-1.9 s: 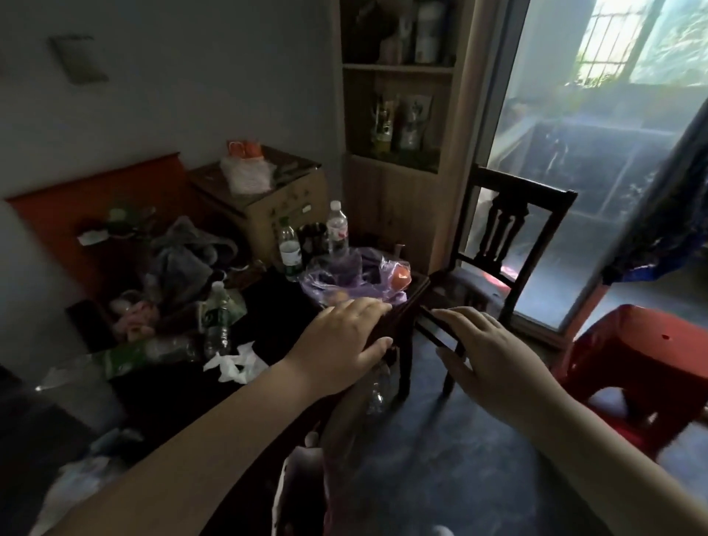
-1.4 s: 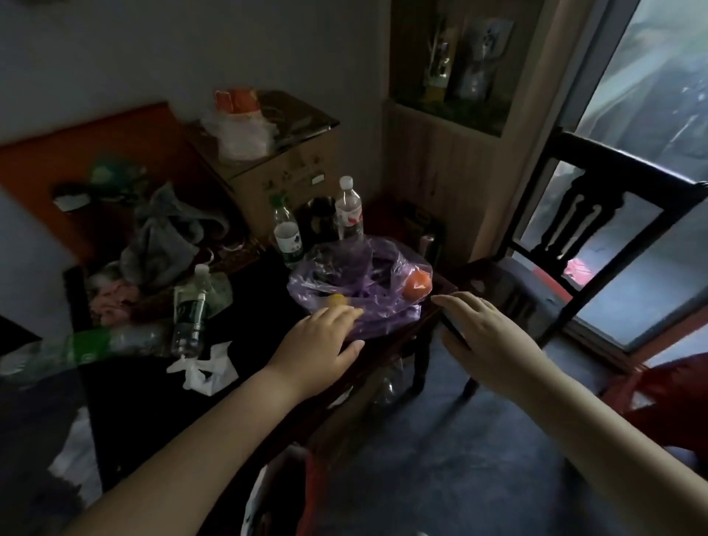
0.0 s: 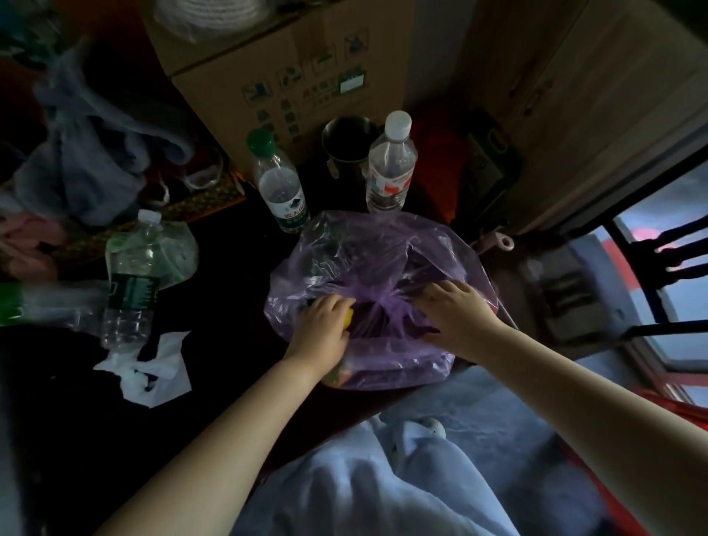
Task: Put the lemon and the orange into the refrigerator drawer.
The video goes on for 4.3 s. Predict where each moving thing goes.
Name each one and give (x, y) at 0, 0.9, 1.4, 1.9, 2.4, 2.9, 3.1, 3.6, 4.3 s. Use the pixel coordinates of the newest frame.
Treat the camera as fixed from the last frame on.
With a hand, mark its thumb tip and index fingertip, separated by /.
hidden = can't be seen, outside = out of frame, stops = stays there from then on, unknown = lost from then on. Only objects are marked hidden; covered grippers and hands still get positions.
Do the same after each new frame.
yellow lemon: (344, 317) (366, 328) (367, 332) (366, 321) (407, 304) (552, 528) outside hidden hidden
orange: hidden (464, 313) (455, 309) (446, 306) (481, 310) outside outside hidden hidden
left hand: (346, 329)/(354, 296) (365, 340)/(380, 310) (367, 346)/(381, 316) (367, 337)/(374, 298) (411, 320)/(419, 276) outside/(606, 501) outside unknown
right hand: (418, 334)/(412, 303) (473, 327)/(489, 342) (440, 324)/(473, 294) (428, 325)/(457, 283) (462, 336)/(495, 274) outside outside unknown

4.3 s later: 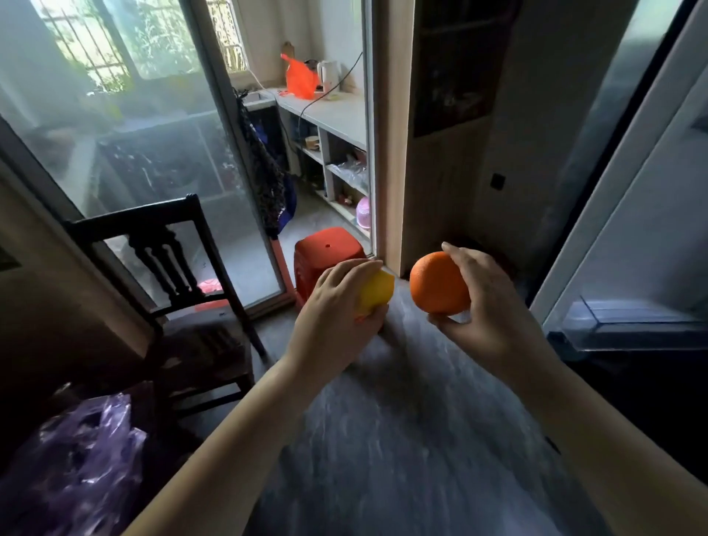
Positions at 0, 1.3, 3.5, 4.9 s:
yellow lemon: (373, 290) outside outside outside
orange: (439, 283) outside outside outside
left hand: (385, 305)/(380, 261) outside outside outside
right hand: (424, 316)/(444, 241) outside outside outside

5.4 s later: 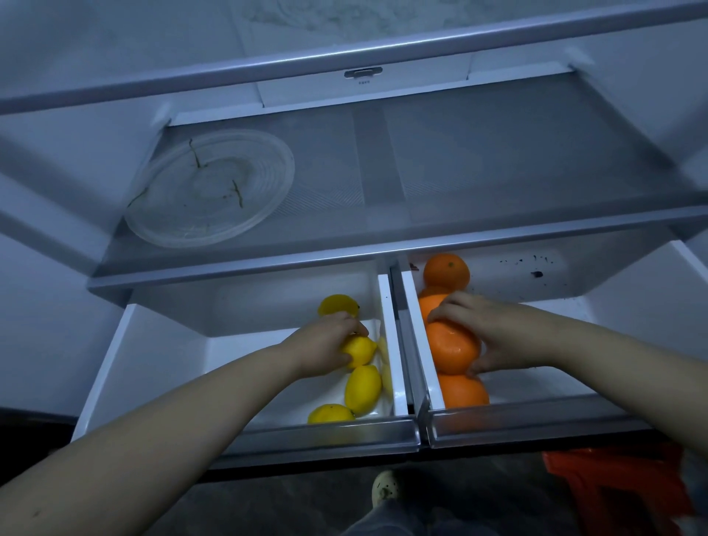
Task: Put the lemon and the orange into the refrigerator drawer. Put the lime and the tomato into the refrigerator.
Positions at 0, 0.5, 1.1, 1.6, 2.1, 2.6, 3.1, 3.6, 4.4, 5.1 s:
orange: (451, 346) (451, 345) (448, 347) (453, 340) (473, 342) (470, 349) (530, 411) hidden hidden hidden
left hand: (354, 352)/(368, 325) (355, 351)/(370, 326) (353, 351)/(365, 324) (353, 350)/(362, 323) (356, 352)/(362, 324) (353, 331)/(356, 309) (311, 421)/(266, 324) unknown
right hand: (463, 374)/(425, 313) (457, 360)/(426, 321) (450, 353)/(426, 317) (471, 366)/(432, 313) (492, 358)/(455, 315) (481, 361)/(457, 316) (412, 372)/(373, 330) unknown

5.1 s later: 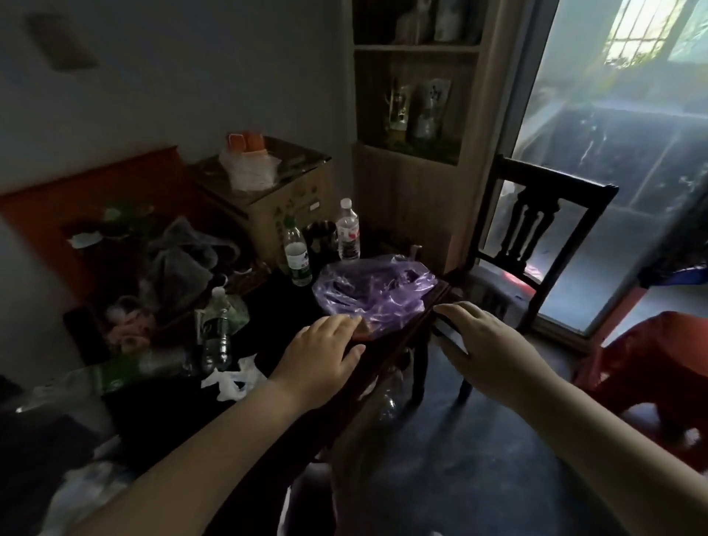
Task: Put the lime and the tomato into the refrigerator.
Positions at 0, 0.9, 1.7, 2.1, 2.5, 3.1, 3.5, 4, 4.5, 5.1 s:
dark green lime: hidden hidden hidden hidden hidden (338, 307) (347, 305) (346, 307) (351, 281) (408, 194)
red-green tomato: (362, 329) (362, 329) (362, 329) (362, 329) (350, 334) (363, 316) (366, 313) (364, 321) (371, 289) (456, 198)
left hand: (365, 343)/(360, 309) (357, 309)/(352, 291) (343, 350)/(348, 341) (344, 305)/(344, 313) (334, 312)/(335, 296) (340, 314)/(335, 293) (342, 318)/(345, 297) (347, 315)/(344, 294) (353, 289)/(344, 264) (417, 208)/(404, 177)
right hand: (435, 332)/(432, 298) (385, 303)/(376, 289) (376, 327)/(378, 334) (357, 315)/(354, 316) (346, 335)/(345, 318) (362, 312)/(365, 302) (371, 304)/(363, 300) (362, 325)/(361, 303) (368, 297)/(375, 270) (450, 213)/(468, 176)

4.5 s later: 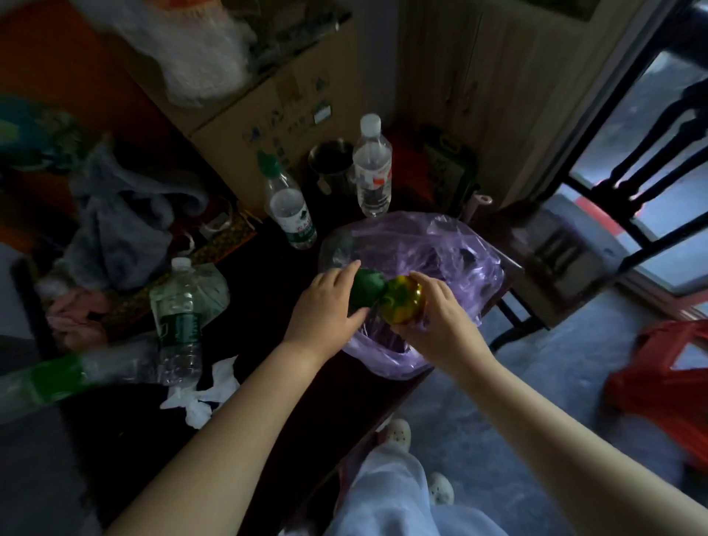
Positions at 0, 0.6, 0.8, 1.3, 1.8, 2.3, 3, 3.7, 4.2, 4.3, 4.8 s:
dark green lime: (366, 288) (569, 279) outside hidden hidden hidden hidden hidden hidden hidden hidden
red-green tomato: (400, 301) outside outside hidden hidden hidden hidden hidden hidden hidden hidden
left hand: (369, 304)/(358, 256) (568, 315)/(551, 195) outside unknown
right hand: (393, 326)/(410, 273) (701, 382)/outside unknown

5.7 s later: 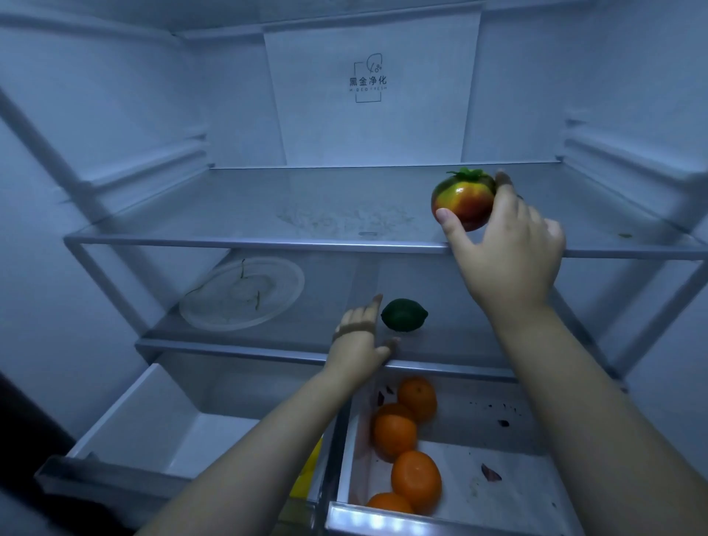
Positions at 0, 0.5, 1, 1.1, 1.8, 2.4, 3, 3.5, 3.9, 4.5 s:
left hand: (397, 336)/(377, 289) (348, 351)/(323, 303) outside outside unknown
right hand: (445, 207)/(501, 178) (410, 221)/(460, 172) (24, 430)/(46, 354) outside unknown

